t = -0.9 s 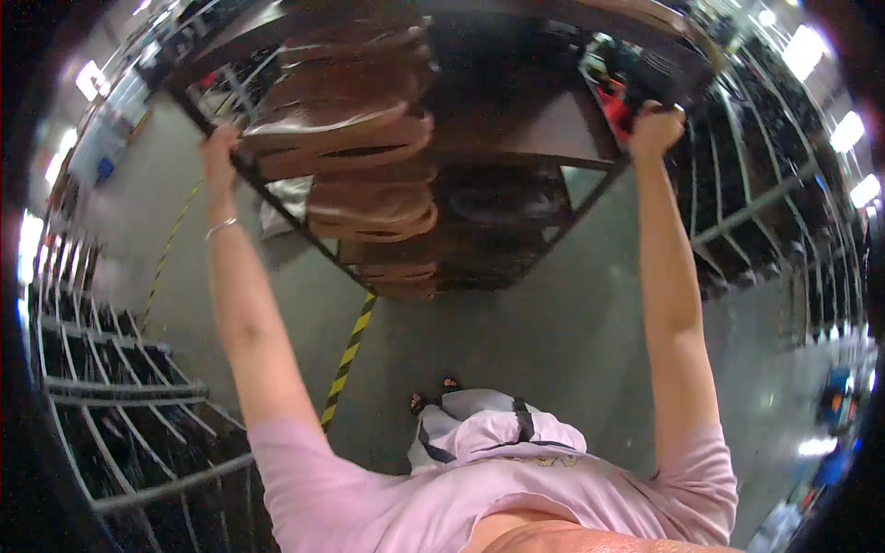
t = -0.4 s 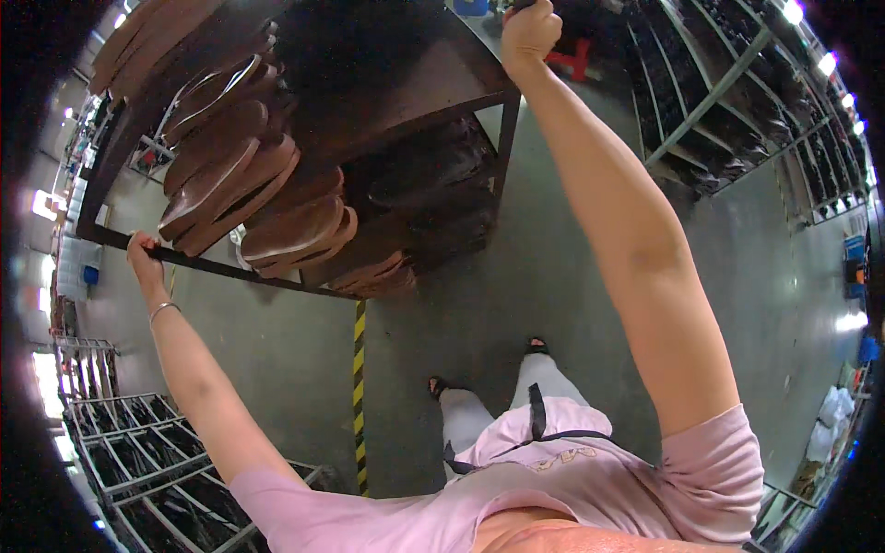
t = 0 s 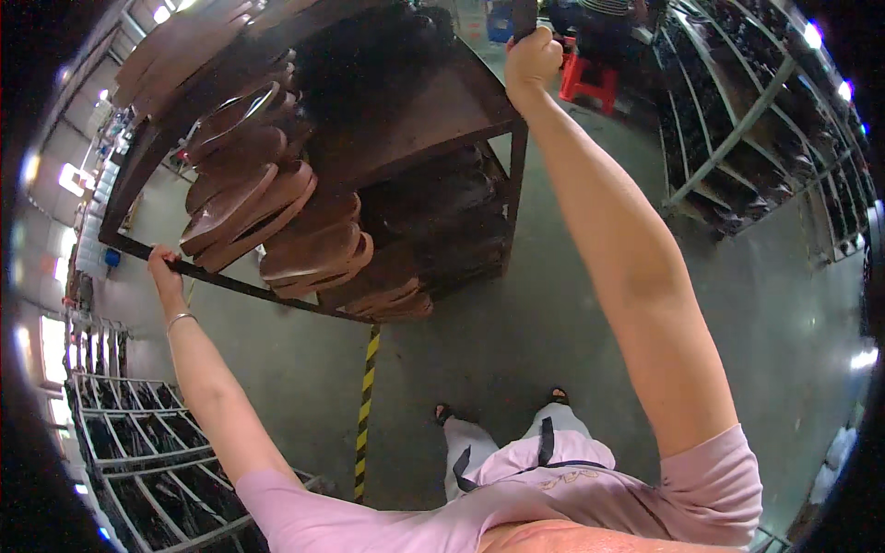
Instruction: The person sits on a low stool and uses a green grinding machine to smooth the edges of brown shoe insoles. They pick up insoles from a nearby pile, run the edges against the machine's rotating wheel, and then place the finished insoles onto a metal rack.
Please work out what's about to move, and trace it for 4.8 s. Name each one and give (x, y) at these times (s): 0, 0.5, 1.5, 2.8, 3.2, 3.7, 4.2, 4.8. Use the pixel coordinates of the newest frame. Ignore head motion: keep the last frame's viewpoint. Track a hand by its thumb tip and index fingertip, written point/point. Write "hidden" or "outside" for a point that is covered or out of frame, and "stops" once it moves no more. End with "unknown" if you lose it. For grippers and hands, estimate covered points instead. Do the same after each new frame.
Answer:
metal shelf cart loaded with brown soles: (346, 166) (332, 168) (333, 155) (304, 221) (327, 204) (321, 189) (334, 199) (319, 229)
left hand: (163, 245)/(159, 256) (182, 233)/(184, 234) (204, 234)/(198, 227) (236, 245)/(227, 248) (267, 239)/(255, 243) (326, 218)/(299, 222) (413, 209)/(385, 219) (537, 184)/(512, 194)
right hand: (540, 30)/(518, 43) (516, 14)/(525, 15) outside (505, 11)/(506, 15) (507, 3)/(502, 10) outside outside outside

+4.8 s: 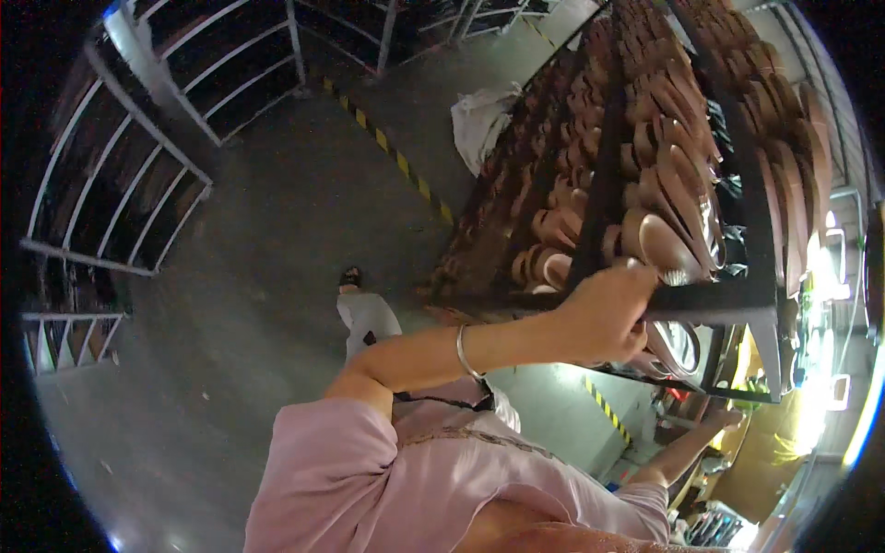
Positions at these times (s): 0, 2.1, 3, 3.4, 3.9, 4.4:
metal shelf cart loaded with brown soles: (622, 187) (560, 233) (563, 235) (564, 236) (580, 222) (596, 209)
left hand: (638, 323)/(643, 293) (408, 61)/(412, 62) (451, 42)/(456, 42) (479, 42)/(483, 42) (566, 31)/(569, 31) (588, 9)/(588, 13)
right hand: (751, 408)/(746, 401) outside unknown

